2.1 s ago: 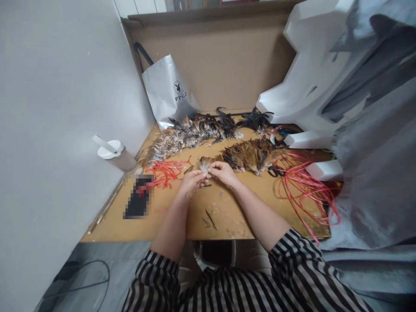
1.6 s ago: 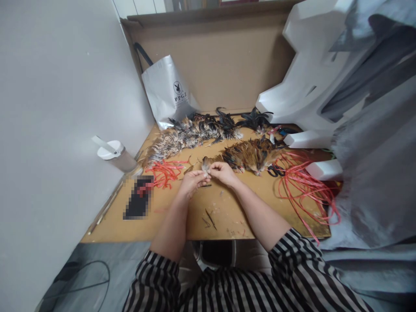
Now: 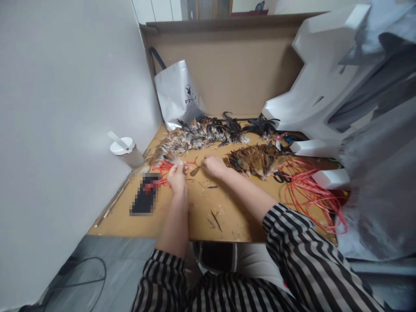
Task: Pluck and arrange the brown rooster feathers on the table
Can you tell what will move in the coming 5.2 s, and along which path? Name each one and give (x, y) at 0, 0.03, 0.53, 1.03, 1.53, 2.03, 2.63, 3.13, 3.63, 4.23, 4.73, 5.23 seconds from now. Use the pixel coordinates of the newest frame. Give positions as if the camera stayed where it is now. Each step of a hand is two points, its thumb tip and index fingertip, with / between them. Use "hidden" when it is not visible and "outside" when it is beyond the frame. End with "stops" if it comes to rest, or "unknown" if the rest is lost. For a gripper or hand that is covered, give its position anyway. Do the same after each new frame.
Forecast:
small bunch of brown feathers: (179, 163) (179, 163) (179, 161) (179, 159) (188, 160) (205, 164) (208, 161) (204, 163) (210, 165) (198, 161) (195, 160) (201, 162)
left hand: (183, 162)/(184, 162) (183, 162)/(184, 162) (185, 162)/(185, 163) (185, 162)/(186, 163) (197, 165)/(196, 165) (210, 173)/(211, 172) (212, 171)/(211, 172) (210, 172)/(211, 171) (214, 175)/(215, 174) (204, 168)/(203, 168) (202, 167)/(201, 166) (207, 170)/(207, 170)
right hand: (205, 166)/(204, 167) (204, 165)/(203, 167) (210, 174)/(209, 175) (199, 157)/(196, 157) (207, 158)/(208, 161) (214, 169)/(213, 170) (214, 166)/(213, 169) (215, 167)/(215, 168) (214, 170)/(214, 171) (228, 163)/(227, 164) (218, 166)/(217, 167) (216, 164)/(216, 165)

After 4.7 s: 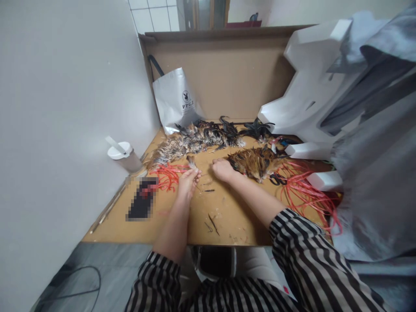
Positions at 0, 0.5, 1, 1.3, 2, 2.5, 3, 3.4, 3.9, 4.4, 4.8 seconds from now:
small bunch of brown feathers: (192, 164) (198, 166) (204, 168) (205, 166) (200, 164) (201, 166) (210, 170) (199, 166) stops
left hand: (198, 170)/(198, 170) (204, 174)/(204, 173) (208, 176)/(209, 175) (208, 176)/(208, 176) (205, 173)/(204, 174) (205, 175)/(205, 176) (212, 180)/(211, 184) (204, 175)/(204, 174) stops
right hand: (215, 169)/(214, 170) (212, 168)/(213, 168) (210, 171)/(210, 171) (209, 172)/(209, 172) (218, 181)/(216, 179) (218, 178)/(219, 178) (217, 175)/(218, 177) (213, 175)/(212, 176) (208, 178)/(208, 179) (209, 178)/(210, 178) (210, 173)/(213, 175)

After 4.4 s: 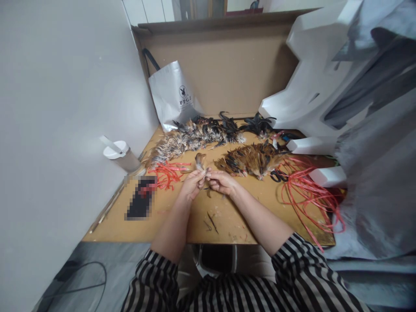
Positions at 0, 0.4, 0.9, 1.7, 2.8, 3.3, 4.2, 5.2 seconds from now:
small bunch of brown feathers: (200, 163) (199, 164) (203, 167) (205, 164) (192, 160) (193, 160) (205, 167) (204, 164)
left hand: (206, 173)/(206, 175) (205, 173)/(203, 173) (206, 176)/(206, 174) (209, 175)/(208, 174) (198, 169)/(198, 168) (199, 170)/(199, 168) (208, 178)/(208, 179) (207, 175)/(208, 176)
right hand: (207, 176)/(208, 177) (209, 171)/(212, 173) (208, 172)/(211, 173) (210, 170)/(213, 172) (225, 174)/(224, 175) (217, 191)/(217, 191) (223, 170)/(224, 170) (210, 173)/(212, 174)

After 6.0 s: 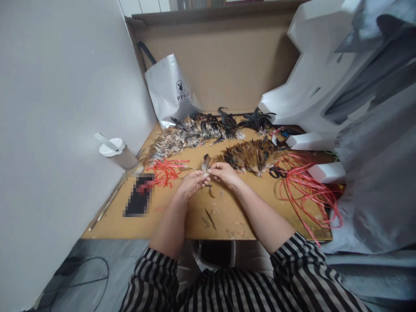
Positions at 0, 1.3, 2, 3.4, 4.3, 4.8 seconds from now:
small bunch of brown feathers: (206, 165) (211, 170) (200, 160) (205, 164) (200, 162) (197, 162)
left hand: (208, 175)/(208, 176) (210, 181)/(211, 182) (204, 171)/(205, 171) (209, 175)/(210, 174) (206, 173)/(206, 171) (204, 171)/(206, 167)
right hand: (208, 170)/(210, 171) (221, 171)/(223, 173) (214, 166)/(216, 168) (207, 170)/(210, 171) (207, 169)/(208, 168) (205, 170)/(204, 173)

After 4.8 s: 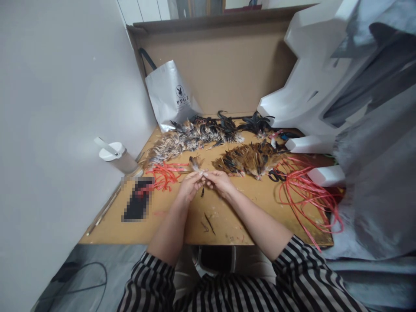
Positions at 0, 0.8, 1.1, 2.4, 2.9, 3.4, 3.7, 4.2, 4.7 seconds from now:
small bunch of brown feathers: (196, 166) (197, 165) (198, 164) (175, 167) (176, 168) (175, 167) (175, 168) (175, 168) (172, 168)
clump of tan and white feathers: hidden hidden hidden hidden hidden hidden (162, 137) (158, 131) (183, 139)
left hand: (203, 174)/(205, 171) (204, 175)/(206, 173) (205, 174)/(207, 173) (183, 168)/(185, 169) (184, 169)/(186, 170) (184, 168)/(187, 170) (184, 169)/(187, 170) (182, 169)/(185, 170) (181, 169)/(181, 170)
right hand: (204, 174)/(203, 177) (205, 175)/(205, 178) (203, 178)/(203, 182) (173, 142)/(178, 142) (171, 139)/(177, 142) (175, 131)/(178, 132) (161, 141)/(168, 137) (167, 133)/(170, 133) (190, 141)/(192, 141)

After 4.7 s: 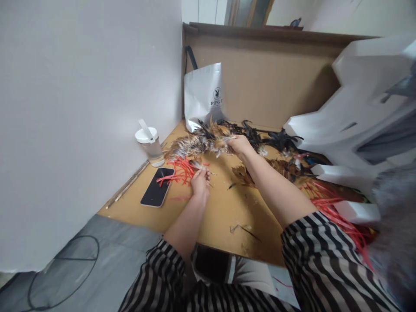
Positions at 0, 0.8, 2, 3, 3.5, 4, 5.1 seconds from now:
small bunch of brown feathers: (198, 164) (205, 162) (207, 162) (206, 161) (205, 160) (205, 161) (233, 172)
clump of tan and white feathers: (218, 139) (245, 203) stops
left hand: (207, 167)/(206, 169) (214, 168)/(213, 169) (215, 168)/(212, 168) (215, 168)/(213, 169) (214, 168)/(212, 168) (213, 168)/(211, 168) (235, 184)/(234, 184)
right hand: (222, 142)/(223, 142) (235, 179)/(233, 178) (241, 183)/(236, 177) (230, 202)/(226, 202) (232, 199)/(228, 200) (231, 194)/(231, 195) (239, 182)/(237, 180)

